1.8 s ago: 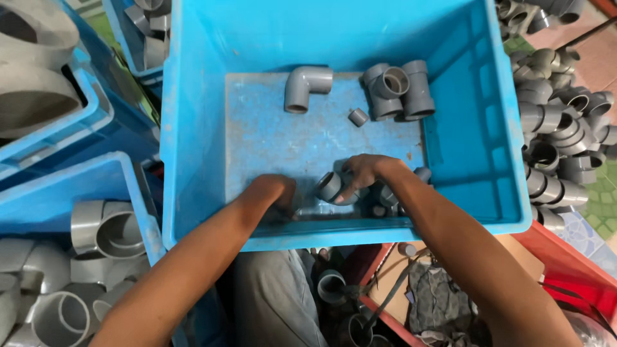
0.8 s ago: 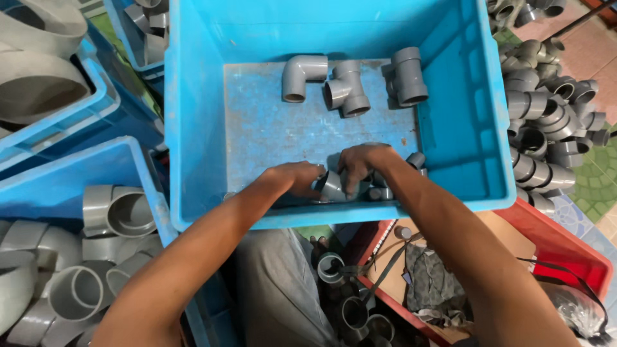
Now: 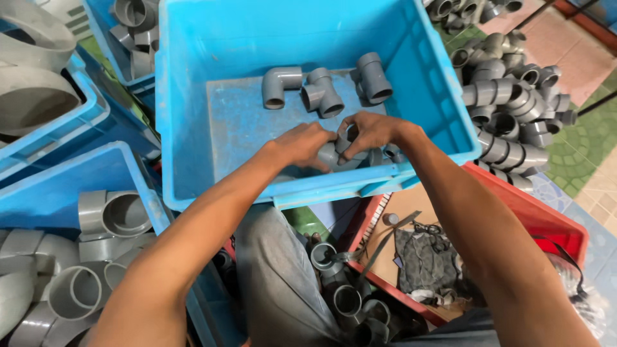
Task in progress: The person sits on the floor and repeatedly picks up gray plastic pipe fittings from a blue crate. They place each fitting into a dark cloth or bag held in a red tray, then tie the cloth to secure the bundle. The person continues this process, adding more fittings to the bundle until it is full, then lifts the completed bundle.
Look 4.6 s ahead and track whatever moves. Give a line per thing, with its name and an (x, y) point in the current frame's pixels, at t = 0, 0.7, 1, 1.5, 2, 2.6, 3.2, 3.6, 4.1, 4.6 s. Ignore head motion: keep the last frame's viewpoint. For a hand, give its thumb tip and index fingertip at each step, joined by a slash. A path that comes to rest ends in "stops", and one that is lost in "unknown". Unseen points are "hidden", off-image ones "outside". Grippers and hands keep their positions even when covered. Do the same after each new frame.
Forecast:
large blue plastic crate: (308, 101) (289, 123) stops
gray pipe elbow: (337, 152) (464, 198) (436, 245) (387, 232) (404, 246) (399, 251) (401, 255) (400, 255) (411, 286) (382, 292)
dark tying strap: (376, 253) (376, 253) (370, 253) (362, 254) (428, 295) (435, 270) (415, 302) (412, 297) (421, 251) (415, 258)
left hand: (328, 178)/(334, 148) (450, 251)/(437, 194) (419, 276)/(419, 235) (372, 253)/(378, 225) (386, 253)/(402, 237) (386, 267)/(380, 243) (374, 259)/(377, 242) (378, 244)/(374, 247) (427, 219)/(426, 221) (418, 203)/(419, 210)
right hand: (340, 169)/(341, 145) (465, 219)/(450, 184) (436, 259)/(434, 229) (378, 232)/(373, 236) (453, 267)/(451, 264) (445, 283)/(444, 279) (421, 279)/(424, 275) (426, 278)/(425, 272) (423, 314)/(410, 287) (408, 304)/(401, 283)

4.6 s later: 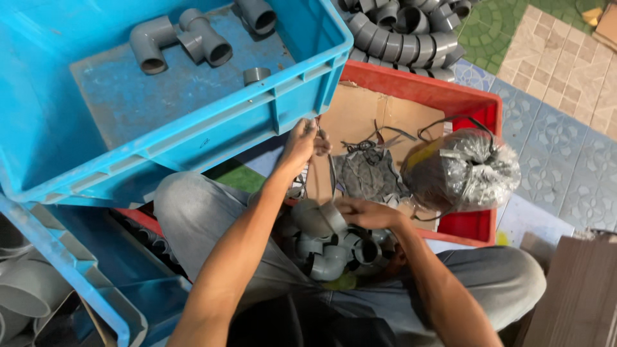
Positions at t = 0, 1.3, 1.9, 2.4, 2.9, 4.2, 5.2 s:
large blue plastic crate: (169, 87) (169, 87) (169, 87) (169, 87) (169, 87) (197, 72) (178, 56)
gray pipe elbow: (320, 218) (347, 236) (347, 236) (347, 236) hidden hidden hidden
gray pipe elbow: hidden hidden hidden hidden hidden (155, 128) (196, 117)
gray pipe elbow: (256, 76) (256, 76) (256, 76) (256, 76) (256, 76) (244, 99) (238, 99)
dark tying strap: (331, 173) (357, 201) (353, 191) hidden hidden hidden hidden
left hand: (318, 119)/(323, 126) (366, 223)/(355, 216) (362, 198)/(351, 198) (343, 145)/(338, 137) (225, 73)/(221, 74) (191, 138)/(185, 134) (217, 114)/(196, 115)
right hand: (341, 219)/(336, 204) (357, 195)/(365, 201) (354, 188)/(373, 180) (337, 143)/(345, 130) (239, 53)/(246, 56) (242, 120)/(263, 89) (220, 104)/(253, 94)

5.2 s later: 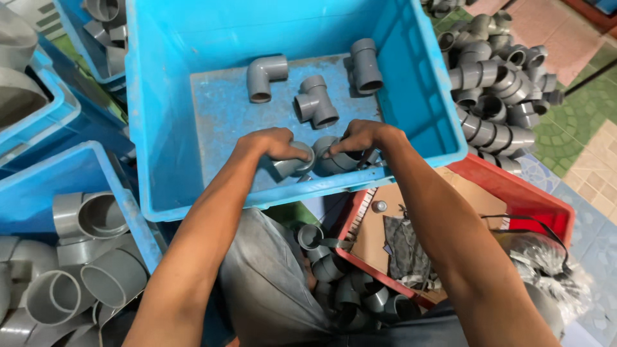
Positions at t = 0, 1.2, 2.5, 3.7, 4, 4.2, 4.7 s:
large blue plastic crate: (289, 101) (274, 116) stops
gray pipe elbow: (292, 160) (479, 216) (430, 245) (439, 256) (430, 259) (418, 260) (427, 258)
gray pipe elbow: (335, 155) (465, 233) hidden hidden hidden hidden hidden
dark tying strap: hidden (453, 317) (427, 293) (428, 297) (422, 298) (417, 299) (383, 235)
left hand: (315, 166)/(289, 156) (470, 214)/(428, 187) (409, 258)/(399, 226) (409, 262)/(415, 227) (394, 259)/(407, 237) (372, 257)/(380, 237) (375, 231)/(376, 231)
right hand: (324, 160)/(348, 153) (474, 235)/(466, 232) (449, 288)/(449, 284) (441, 275)/(445, 268) (421, 277)/(436, 266) (418, 274)/(432, 268) (398, 263)/(419, 240)

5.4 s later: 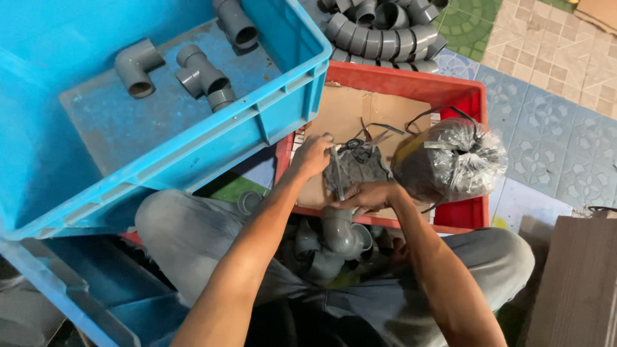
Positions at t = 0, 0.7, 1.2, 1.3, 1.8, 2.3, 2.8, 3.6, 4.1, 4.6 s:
large blue plastic crate: (154, 96) (154, 96) (154, 96) (154, 96) (154, 96) (154, 96) (154, 96) (160, 81) (169, 86) (160, 80)
gray pipe elbow: (338, 229) (332, 244) stops
gray pipe elbow: (222, 99) (222, 99) (222, 99) (222, 99) (222, 99) (222, 99) (222, 99) (222, 99) (225, 118) (236, 141)
dark tying strap: (336, 173) (320, 209) (322, 214) (324, 211) (315, 201) (311, 197) stops
left hand: (335, 153)/(337, 149) (309, 186)/(308, 182) (307, 183)/(306, 192) (308, 177)/(309, 186) (308, 176)/(309, 181) (322, 174)/(317, 152) (202, 84)/(202, 77) (213, 147)/(192, 139) (213, 155)/(191, 135) (220, 154)/(196, 115)
right hand: (338, 210)/(343, 218) (320, 209)/(320, 201) (324, 198)/(320, 196) (316, 199)/(319, 201) (316, 204)/(320, 196) (317, 164)/(318, 142) (228, 74)/(223, 59) (226, 133)/(236, 119) (226, 140)/(224, 102) (238, 147)/(228, 116)

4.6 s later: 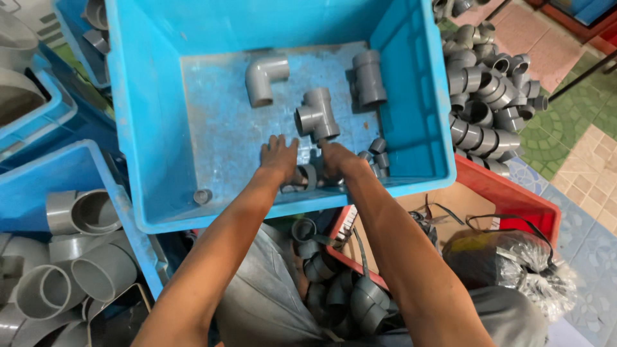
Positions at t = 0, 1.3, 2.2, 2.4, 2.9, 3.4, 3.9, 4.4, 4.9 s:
large blue plastic crate: (280, 106) (277, 129) stops
gray pipe elbow: (369, 304) (369, 304) (369, 304) (369, 304) (369, 304) (428, 304) (425, 293) hidden hidden
gray pipe elbow: (313, 174) (320, 138) (418, 229) (395, 226) (374, 217) (386, 226) (398, 240) (385, 238) (382, 239)
strung bundle of gray pipe fittings: (339, 289) (339, 289) (339, 289) (339, 289) (339, 289) (364, 304) stops
dark tying strap: (361, 251) (361, 251) (361, 251) (361, 251) (390, 247) (413, 252) (419, 244) (409, 241) (401, 232)
left hand: (304, 185)/(297, 144) (318, 166)/(307, 138) (414, 256)/(401, 226) (392, 255)/(380, 218) (372, 242)/(363, 214) (381, 247)/(378, 217) (400, 264)/(393, 230) (361, 239)/(362, 234) (363, 237)/(364, 231)
right hand: (321, 184)/(321, 154) (314, 161)/(317, 132) (427, 268)/(431, 224) (400, 263)/(424, 225) (391, 264)/(390, 266) (431, 268)/(438, 266) (418, 254)/(421, 252) (410, 254)/(417, 249) (394, 261)/(414, 232)

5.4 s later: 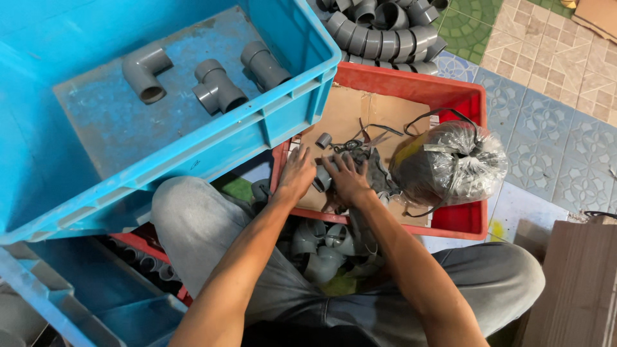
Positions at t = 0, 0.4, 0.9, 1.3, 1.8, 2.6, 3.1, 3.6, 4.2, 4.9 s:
gray pipe elbow: (323, 177) (324, 186) (330, 183) (342, 182) (358, 223) (364, 243) (368, 237) (365, 233) (360, 237) (347, 247)
strung bundle of gray pipe fittings: (331, 243) (332, 249) (329, 250) (334, 251) (331, 258) (332, 276) (345, 258) (338, 256) (336, 268) (331, 285)
dark tying strap: hidden hidden hidden (364, 173) (370, 200) (377, 180) (370, 185) (357, 185) (358, 181) (361, 217)
left hand: (308, 178)/(309, 173) (325, 171)/(327, 166) (276, 210)/(274, 196) (293, 170)/(289, 187) (278, 199)/(279, 214) (390, 160)/(378, 182) (371, 188)/(357, 191) (354, 192)/(351, 201) (354, 187)/(343, 201) (318, 188)/(317, 197)
right hand: (335, 207)/(323, 164) (322, 178)/(326, 181) (330, 174)/(338, 179) (345, 170)/(353, 178) (364, 193)/(377, 215) (360, 195)/(371, 214) (369, 188)/(381, 221) (356, 182)/(362, 196) (359, 192)/(367, 211) (387, 226)/(375, 241)

